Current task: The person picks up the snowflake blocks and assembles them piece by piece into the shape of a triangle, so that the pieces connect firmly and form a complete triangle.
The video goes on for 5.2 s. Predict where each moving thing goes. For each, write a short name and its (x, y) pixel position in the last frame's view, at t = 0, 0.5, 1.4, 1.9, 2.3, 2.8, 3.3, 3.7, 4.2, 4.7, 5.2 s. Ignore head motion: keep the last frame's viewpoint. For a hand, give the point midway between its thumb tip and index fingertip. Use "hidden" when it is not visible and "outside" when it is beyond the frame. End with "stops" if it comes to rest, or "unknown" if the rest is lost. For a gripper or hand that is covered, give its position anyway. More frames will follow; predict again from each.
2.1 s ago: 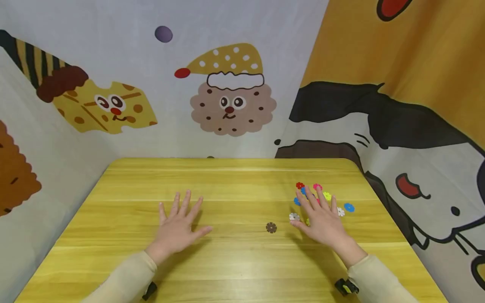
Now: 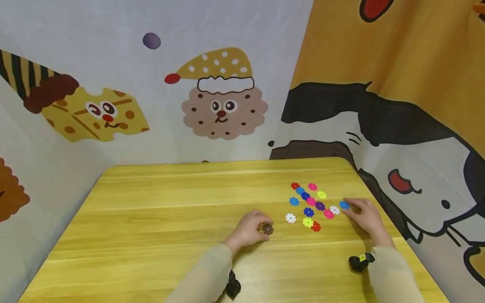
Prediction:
brown snowflake block: (268, 229) (266, 231) (258, 229) (248, 216) (247, 215) (248, 215) (245, 212) (241, 212) (235, 211) (234, 212) hidden
light blue snowflake block: (344, 205) (347, 206) (324, 203) (275, 207) (259, 212) (256, 213) (253, 210) (249, 211) (243, 210) stops
left hand: (273, 233) (271, 235) (264, 233) (252, 217) (251, 215) (252, 215) (250, 211) (250, 213) (245, 213) stops
right hand: (347, 205) (350, 207) (328, 201) (278, 207) (261, 212) (260, 213) (257, 211) (255, 212) (286, 212) (292, 217) (286, 217)

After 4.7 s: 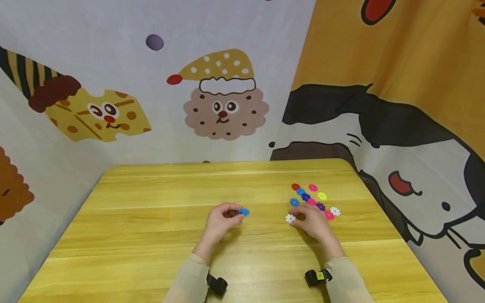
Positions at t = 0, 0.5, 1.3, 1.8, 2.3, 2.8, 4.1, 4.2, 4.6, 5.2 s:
brown snowflake block: (235, 212) hidden hidden hidden (235, 209) (232, 211) (223, 208) stops
light blue snowflake block: (244, 211) (243, 211) (246, 212) (247, 214) (243, 211) (240, 213) (231, 210) stops
white snowflake block: (290, 219) (285, 219) (255, 213) (254, 216) (251, 215) (248, 216) (239, 211) stops
right hand: (292, 217) (286, 218) (258, 212) (256, 215) (253, 213) (254, 215) (313, 221) (312, 221) (310, 223) (314, 218)

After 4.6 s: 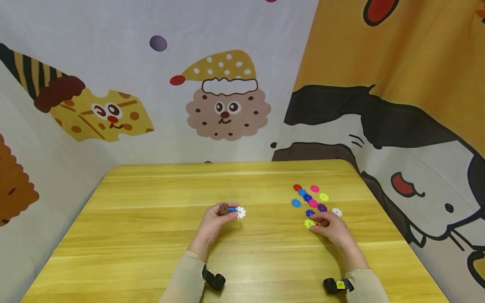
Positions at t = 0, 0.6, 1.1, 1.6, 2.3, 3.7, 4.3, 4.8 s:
yellow snowflake block: (310, 224) (312, 220) (281, 217) (259, 217) (256, 215) (251, 214) (248, 213) (247, 213)
left hand: (239, 211) (239, 212) (243, 213) (246, 214) (247, 214) (249, 211) (246, 211) (245, 211)
right hand: (312, 224) (316, 219) (285, 215) (264, 217) (261, 217) (293, 215) (320, 224) (320, 228)

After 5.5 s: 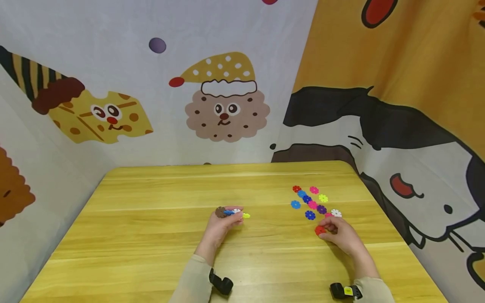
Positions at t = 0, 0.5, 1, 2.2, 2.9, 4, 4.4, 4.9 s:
brown snowflake block: (221, 212) (220, 212) (221, 213) (224, 214) (234, 197) (244, 187) stops
light blue snowflake block: (229, 213) (229, 213) (229, 213) (232, 216) (238, 203) (245, 194) stops
white snowflake block: (236, 211) (236, 212) (237, 212) (240, 215) (242, 209) (246, 201) stops
red snowflake block: (320, 230) (313, 229) (281, 222) (257, 223) (252, 224) (247, 217) (244, 216) (243, 217)
right hand: (322, 231) (316, 227) (283, 220) (257, 220) (254, 221) (274, 211) (321, 205) (340, 211)

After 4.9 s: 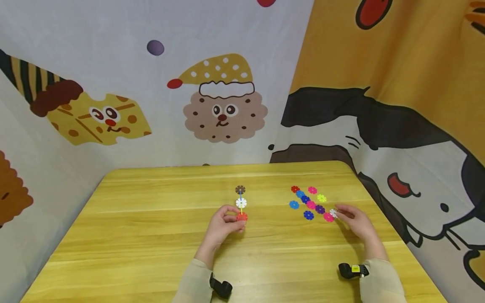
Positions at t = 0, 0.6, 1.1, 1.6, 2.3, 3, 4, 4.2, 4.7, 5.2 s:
yellow snowflake block: (242, 210) (238, 214) (233, 212) (235, 213) (241, 213) (241, 212) (237, 212) (234, 211) stops
red snowflake block: (242, 217) (237, 220) (233, 218) (234, 219) (241, 220) (241, 218) (236, 218) (234, 217) stops
white snowflake block: (334, 213) (335, 213) (335, 215) (313, 212) (260, 220) (250, 219) (245, 219) (243, 219) stops
left hand: (243, 219) (239, 222) (234, 221) (236, 221) (243, 221) (242, 222) (237, 221) (235, 221) stops
right hand: (339, 211) (338, 214) (341, 215) (319, 211) (265, 218) (255, 220) (285, 214) (299, 212) (321, 212) (326, 217)

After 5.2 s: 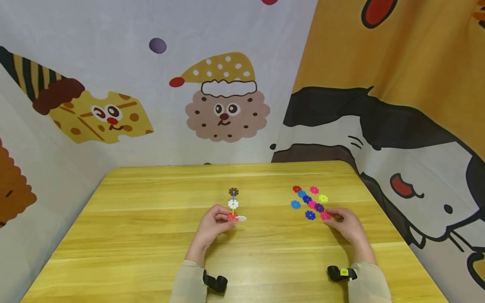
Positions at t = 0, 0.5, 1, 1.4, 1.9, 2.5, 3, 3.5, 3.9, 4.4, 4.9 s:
pink snowflake block: (325, 216) (324, 218) (296, 218) (269, 217) (256, 220) (256, 220) (252, 217) stops
right hand: (328, 217) (326, 219) (297, 216) (271, 216) (258, 218) (258, 218) (295, 210) (321, 207) (322, 208) stops

